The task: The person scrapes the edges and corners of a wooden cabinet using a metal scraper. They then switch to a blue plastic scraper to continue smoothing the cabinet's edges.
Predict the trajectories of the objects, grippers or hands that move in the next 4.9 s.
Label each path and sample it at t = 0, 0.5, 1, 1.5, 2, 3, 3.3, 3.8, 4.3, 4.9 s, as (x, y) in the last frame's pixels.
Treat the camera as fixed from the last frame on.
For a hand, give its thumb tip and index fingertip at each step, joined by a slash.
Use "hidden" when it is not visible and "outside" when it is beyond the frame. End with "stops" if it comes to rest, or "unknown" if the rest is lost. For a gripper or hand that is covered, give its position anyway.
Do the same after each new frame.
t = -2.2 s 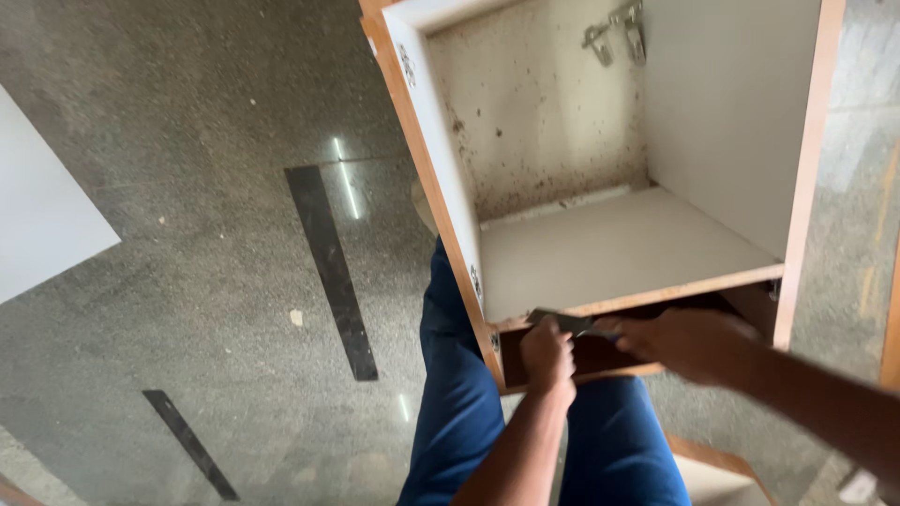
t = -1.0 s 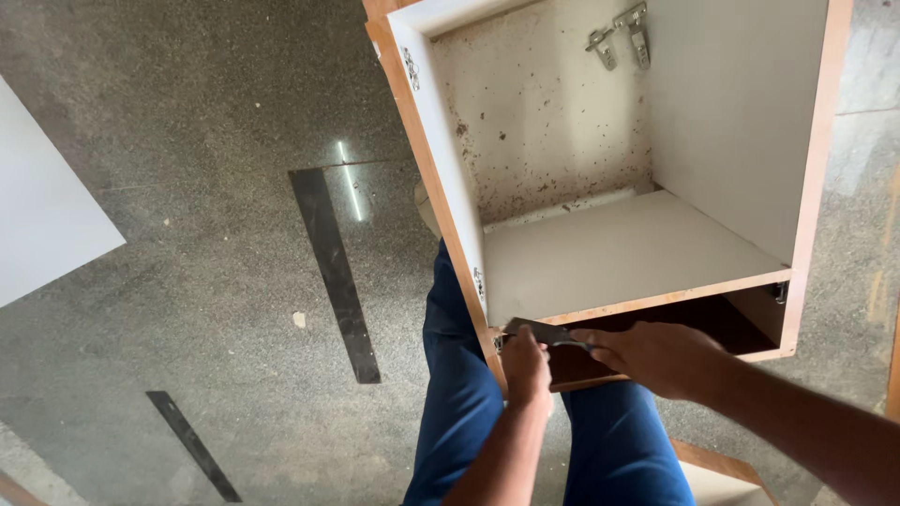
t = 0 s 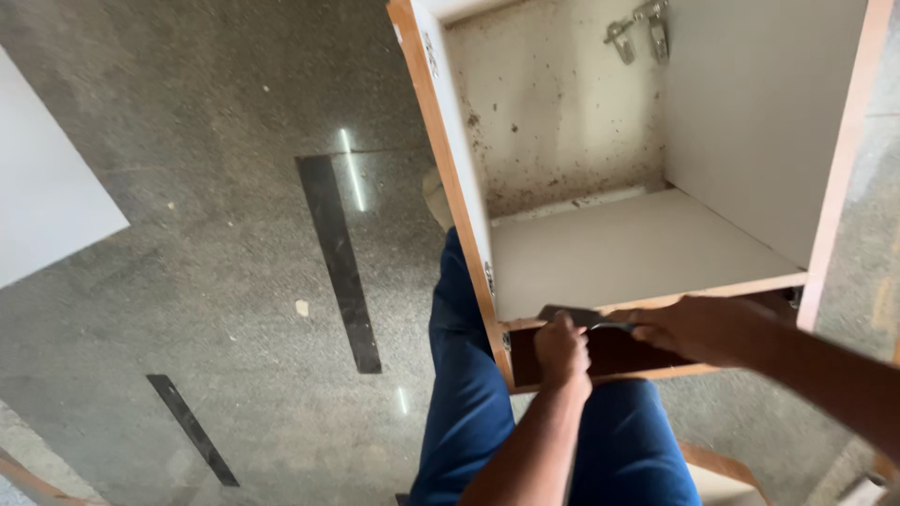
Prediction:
metal chisel with blue and brown handle: (616, 323) (594, 329) (585, 351) (583, 340) (564, 346) (563, 348) (575, 333) (552, 317) (640, 275) (722, 280)
left hand: (563, 312)/(580, 331) (548, 320)/(559, 337) (535, 331)/(545, 349) (533, 336)/(541, 347) (518, 334)/(534, 349) (509, 328)/(520, 342) (520, 327)/(536, 338) (510, 319)/(528, 329) (524, 359)/(507, 323) (710, 322)/(695, 300)
right hand: (643, 338)/(625, 314) (616, 339)/(597, 317) (616, 363)/(593, 334) (612, 370)/(595, 344) (583, 366)/(563, 338) (588, 368)/(575, 340) (595, 351)/(580, 331) (574, 326)/(563, 313) (672, 294)/(660, 280) (746, 317)/(737, 289)

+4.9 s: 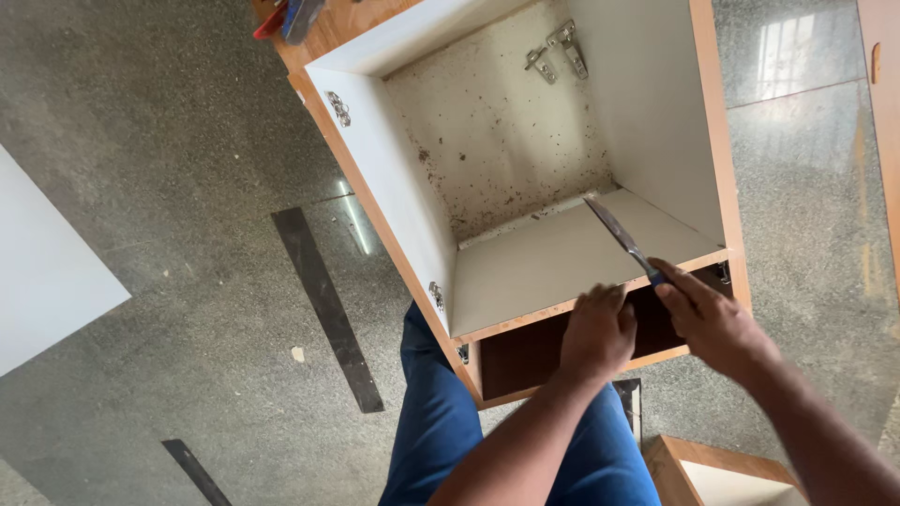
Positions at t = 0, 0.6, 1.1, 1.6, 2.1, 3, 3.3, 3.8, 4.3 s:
metal chisel with blue and brown handle: (643, 261) (483, 282) (425, 278) (402, 345) (414, 344) (533, 373) (557, 383) (629, 374) (717, 349)
left hand: (632, 303)/(623, 284) (504, 260)/(503, 276) (440, 256)/(440, 277) (414, 346)/(409, 326) (419, 350)/(426, 318) (542, 376)/(532, 358) (565, 390)/(546, 368) (634, 375)/(625, 343) (731, 388)/(695, 338)
right hand: (666, 294)/(659, 268) (634, 281)/(668, 242) (464, 364)/(456, 329) (574, 320)/(572, 285) (549, 340)/(539, 298) (736, 220)/(744, 201) (717, 184)/(754, 107) (709, 132)/(716, 73) (703, 162)/(727, 65)

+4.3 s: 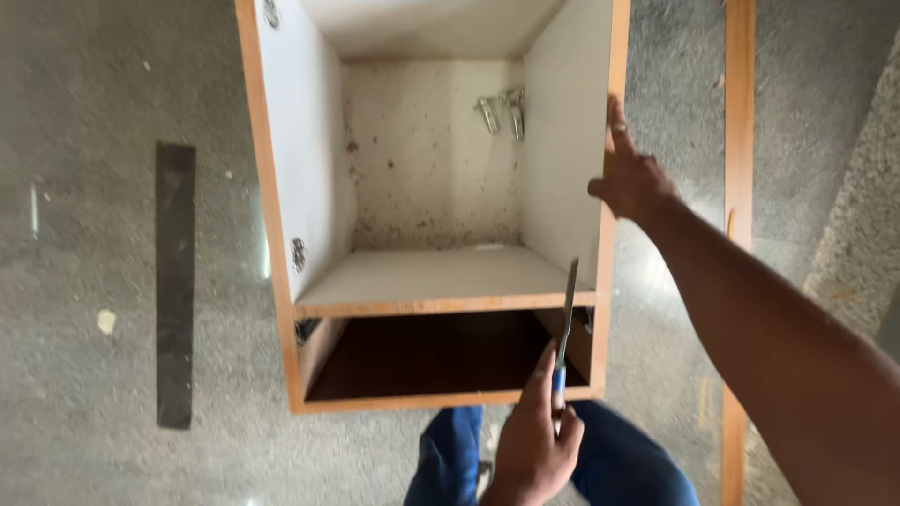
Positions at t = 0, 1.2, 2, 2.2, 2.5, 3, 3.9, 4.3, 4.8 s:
metal chisel with blue and brown handle: (561, 358) (593, 352) (588, 324) (588, 288) (590, 275) (598, 163) (611, 147) (620, 120) (611, 69)
left hand: (565, 405)/(543, 342) (602, 396)/(578, 352) (590, 351)/(568, 310) (595, 324)/(570, 283) (600, 306)/(573, 268) (606, 193)/(580, 158) (625, 146)/(591, 114) (640, 137)/(596, 105) (631, 105)/(594, 80)
right hand: (591, 181)/(626, 97) (584, 291)/(605, 303) (583, 262)/(607, 279) (587, 226)/(604, 245) (594, 216)/(610, 238) (594, 93)/(616, 120) (603, 78)/(625, 103) (606, 66)/(626, 87) (605, 30)/(624, 60)

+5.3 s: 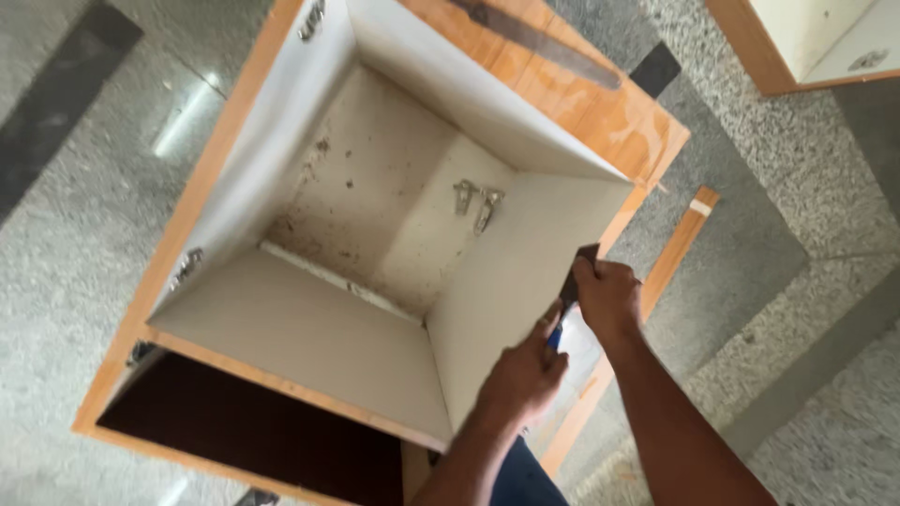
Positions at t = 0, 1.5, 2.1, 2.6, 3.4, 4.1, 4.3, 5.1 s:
metal chisel with blue and brown handle: (561, 320) (73, 413) (76, 447) (134, 419) (39, 440) (81, 384) (126, 395) (128, 432)
left hand: (556, 364)/(543, 310) (80, 473)/(57, 425) (80, 504)/(54, 464) (134, 479)/(113, 433) (84, 470)/(68, 453) (115, 422)/(75, 395) (154, 435)/(132, 407) (146, 484)/(131, 447)
right hand: (577, 266)/(575, 290) (141, 279)/(188, 245) (106, 337)/(153, 290) (213, 36)/(225, 53) (74, 365)/(118, 310) (305, 455)/(315, 416) (386, 503)/(397, 484) outside/(296, 476)

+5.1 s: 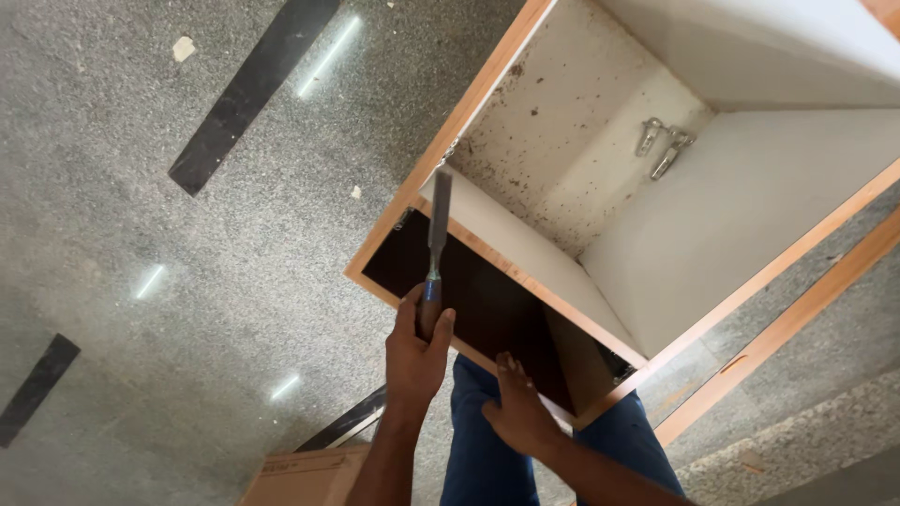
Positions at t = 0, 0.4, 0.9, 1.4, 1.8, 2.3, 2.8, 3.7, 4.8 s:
metal chisel with blue and brown handle: (435, 270) (432, 317) (624, 472) (645, 458) (640, 449) (621, 445) (579, 426) (542, 394) (446, 330)
left hand: (450, 310)/(431, 284) (463, 352)/(446, 322) (593, 435)/(601, 461) (593, 421)/(595, 438) (584, 411)/(584, 432) (572, 400)/(569, 428) (532, 381)/(532, 410) (490, 347)/(489, 381) (402, 293)/(400, 324)
right hand: (487, 404)/(504, 355) (478, 425)/(492, 379) outside/(639, 478) (685, 487)/(663, 470) (675, 475)/(652, 455) (652, 466)/(631, 439) (608, 447)/(594, 425) (563, 414)/(554, 391) (476, 353)/(476, 339)

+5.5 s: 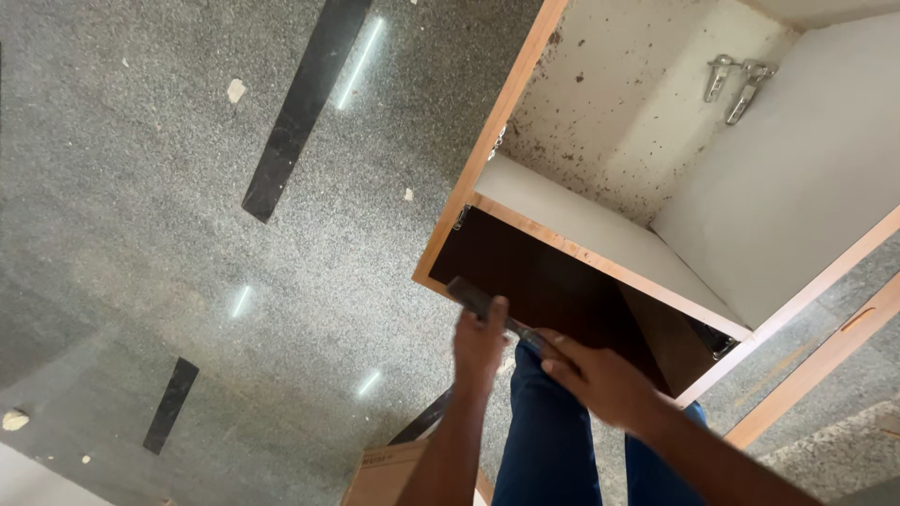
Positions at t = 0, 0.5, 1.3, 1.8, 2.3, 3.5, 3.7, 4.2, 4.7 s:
metal chisel with blue and brown handle: (520, 330) (461, 305) (583, 363) (588, 365) (614, 334) (463, 281) (499, 285) outside outside
left hand: (500, 302)/(493, 309) (478, 310)/(475, 266) (632, 383)/(640, 368) (640, 390)/(647, 372) (647, 348)/(635, 303) (480, 265)/(492, 234) (504, 259)/(525, 240) outside outside
right hand: (544, 363)/(547, 342) (561, 393)/(584, 337) (643, 373)/(621, 380) (656, 382)/(628, 398) (668, 427)/(685, 390) (568, 306)/(610, 278) (499, 316)/(524, 278) outside outside

